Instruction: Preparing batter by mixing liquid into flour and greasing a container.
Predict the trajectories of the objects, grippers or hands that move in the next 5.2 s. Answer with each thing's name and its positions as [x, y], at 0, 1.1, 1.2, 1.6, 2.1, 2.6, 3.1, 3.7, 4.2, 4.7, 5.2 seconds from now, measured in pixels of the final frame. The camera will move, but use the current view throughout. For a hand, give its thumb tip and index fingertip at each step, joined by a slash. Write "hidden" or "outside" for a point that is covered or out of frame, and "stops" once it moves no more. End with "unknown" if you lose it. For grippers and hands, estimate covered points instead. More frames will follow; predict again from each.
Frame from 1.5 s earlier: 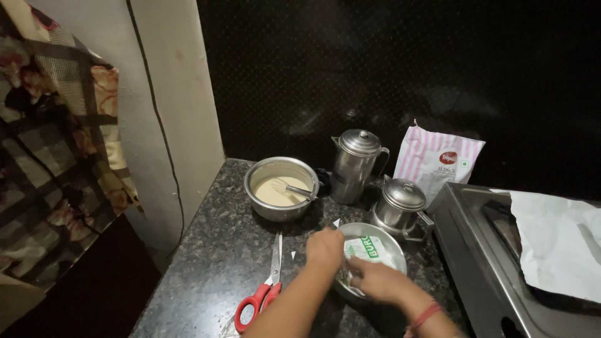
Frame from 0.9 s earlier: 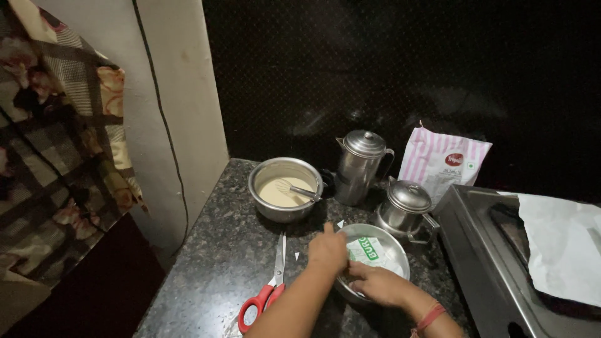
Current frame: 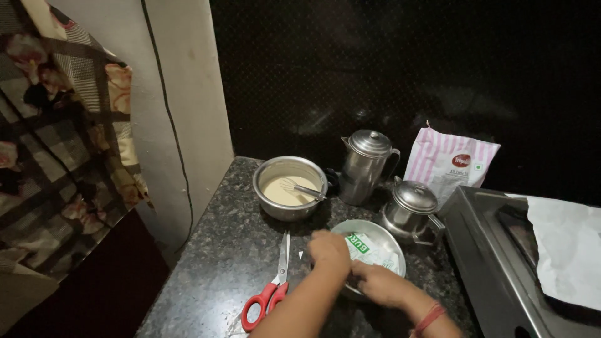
white paper liner with green print: [370, 253] [361, 250] [361, 249] [358, 251] [363, 253] [359, 253] [361, 249] [362, 250] [357, 250] stops
left hand: [345, 257]/[336, 248] [332, 238]/[335, 234] [333, 234]/[335, 234] [329, 246]/[335, 232] [331, 248]/[331, 234] [329, 256]/[330, 237] [336, 263]/[330, 234] [333, 255]/[331, 240] [333, 252]/[332, 241] [335, 247]/[335, 233] [333, 247]/[333, 235]
right hand: [360, 283]/[346, 269] [348, 274]/[351, 250] [345, 273]/[346, 246] [347, 276]/[348, 244] [346, 266]/[345, 247] [352, 267]/[363, 247] [354, 272]/[357, 261] [359, 281]/[348, 261] [360, 269]/[356, 268] [357, 280]/[354, 274] [359, 267]/[358, 267]

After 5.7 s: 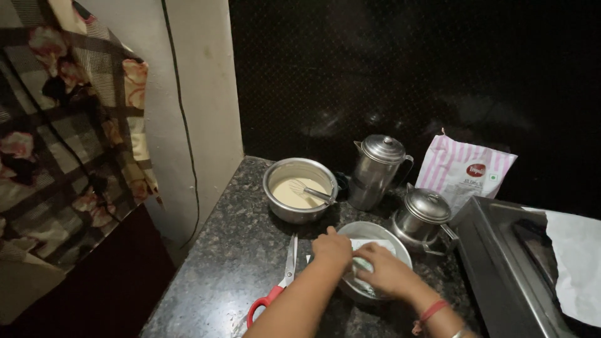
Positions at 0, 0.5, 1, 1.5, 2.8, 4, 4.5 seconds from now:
small round steel lid: [427, 204] [427, 204] [427, 204] [427, 204] [430, 215] [432, 208] [459, 191]
left hand: [343, 256]/[338, 244] [346, 261]/[339, 243] [344, 252]/[340, 241] [343, 251]/[340, 242] [442, 243]/[407, 205] [446, 235]/[412, 193] [458, 238]/[425, 239]
right hand: [357, 273]/[357, 262] [357, 271]/[364, 246] [358, 277]/[363, 255] [383, 257]/[387, 256] [427, 204]/[432, 211] [435, 198]/[436, 193] [474, 176]/[465, 178]

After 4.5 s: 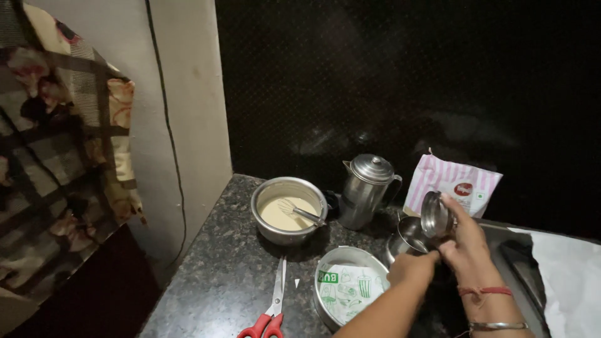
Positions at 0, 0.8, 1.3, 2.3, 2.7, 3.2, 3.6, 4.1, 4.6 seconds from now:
small steel pot with handle: [410, 243] [383, 214] [365, 222] [366, 230] [379, 210] [386, 202] [374, 208] [359, 238] [361, 265]
small round steel lid: [434, 214] [449, 212] [411, 248] [415, 273] stops
left hand: [439, 256]/[409, 256] [369, 209]/[363, 214] [349, 221]/[343, 213] [354, 219]/[346, 209] [387, 221]/[380, 208] [380, 220]/[381, 217] [359, 240]/[357, 233] [355, 281]/[347, 273] [378, 254]/[344, 207]
right hand: [452, 195]/[444, 197] [465, 198]/[450, 198] [418, 243]/[409, 244] [380, 224]/[369, 211] [364, 230]/[356, 222] [373, 225]/[376, 217] [368, 249]/[363, 241] [390, 242]/[376, 237] [379, 261]/[368, 257]

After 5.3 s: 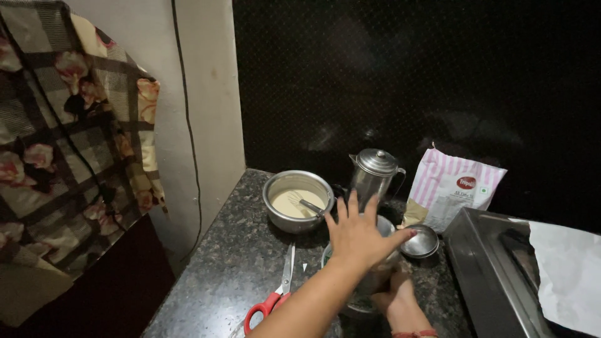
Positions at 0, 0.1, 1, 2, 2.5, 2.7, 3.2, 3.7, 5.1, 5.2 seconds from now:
small steel pot with handle: [378, 258] [379, 258] [374, 242] [380, 236] [377, 233] [373, 226] [372, 211] [368, 205] [388, 209] [390, 208]
left hand: [411, 238]/[369, 201] [412, 224]/[372, 180] [386, 210]/[356, 195] [401, 203]/[363, 184] [391, 196]/[353, 178] [376, 186]/[343, 176] [369, 177]/[354, 181] [359, 190]/[356, 199] [384, 197]/[356, 188] [385, 194]/[358, 189]
right hand: [392, 253]/[375, 246] [390, 253]/[373, 247] [395, 239]/[381, 234] [396, 246]/[386, 236] [398, 226]/[391, 225] [393, 199]/[388, 200] [372, 214]/[372, 205] [392, 227]/[401, 201] [406, 196]/[414, 195] [434, 199]/[439, 199]

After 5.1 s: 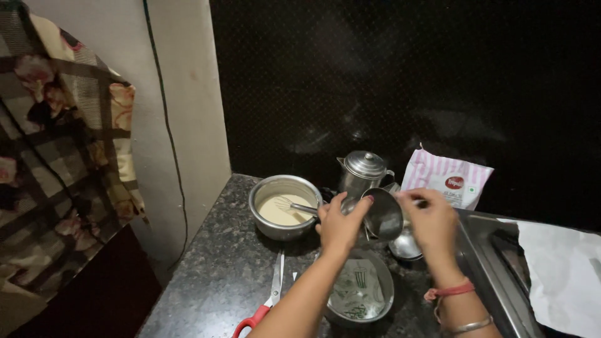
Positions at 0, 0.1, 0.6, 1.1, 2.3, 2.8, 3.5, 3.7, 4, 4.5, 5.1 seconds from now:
white paper liner with green print: [357, 287] [357, 287] [357, 287] [357, 287] [357, 287] [357, 287] [357, 287] [357, 287] [357, 287] [339, 295] [337, 287]
small steel pot with handle: [376, 216] [377, 215] [394, 221] [396, 221] [407, 234] [407, 240] [410, 246] stops
small round steel lid: [407, 244] [407, 244] [417, 247] [465, 188] [425, 197] [415, 213] [425, 220] [423, 224] [421, 226] stops
left hand: [371, 202]/[343, 193] [373, 199]/[346, 193] [381, 199]/[372, 209] [382, 203]/[363, 208] [395, 203]/[386, 213] [388, 208]/[385, 220] [396, 219]/[402, 218] [400, 224]/[404, 226] [371, 221]/[371, 219] [326, 255]/[332, 242] [323, 251]/[325, 249]
right hand: [394, 200]/[402, 199] [422, 202]/[427, 201] [413, 252]/[416, 251] [442, 201]/[487, 191] [428, 206]/[438, 193] [420, 221]/[431, 211] [422, 228]/[429, 215] [419, 231]/[427, 218] [420, 223]/[424, 212] [343, 273]/[339, 258] [353, 306]/[351, 299]

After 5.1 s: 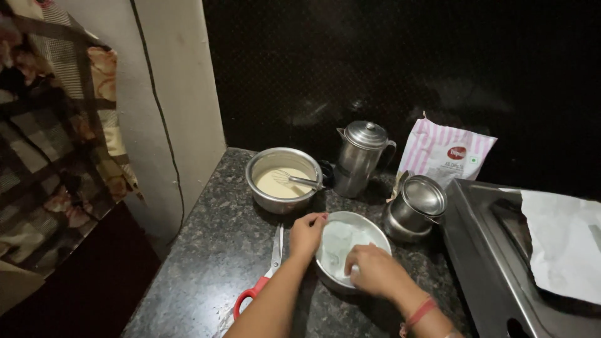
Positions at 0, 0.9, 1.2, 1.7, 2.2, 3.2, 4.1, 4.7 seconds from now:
white paper liner with green print: [342, 247] [343, 239] [336, 258] [332, 242] [333, 250] [340, 245] [334, 242] [333, 238]
round metal cake tin: [352, 252] [342, 250] [343, 248] [344, 252] [339, 250] [345, 255] [345, 247] [345, 248]
left hand: [323, 217]/[324, 216] [317, 218]/[325, 211] [313, 220]/[321, 210] [315, 220]/[323, 213] [315, 220]/[322, 212] [321, 244]/[323, 239] [315, 229]/[317, 231] [318, 228]/[319, 232]
right hand: [353, 268]/[351, 262] [330, 254]/[348, 241] [330, 274]/[338, 279] [336, 236]/[333, 236] [348, 239]/[359, 224] [325, 267]/[339, 239] [327, 268]/[345, 238] [329, 261]/[343, 236]

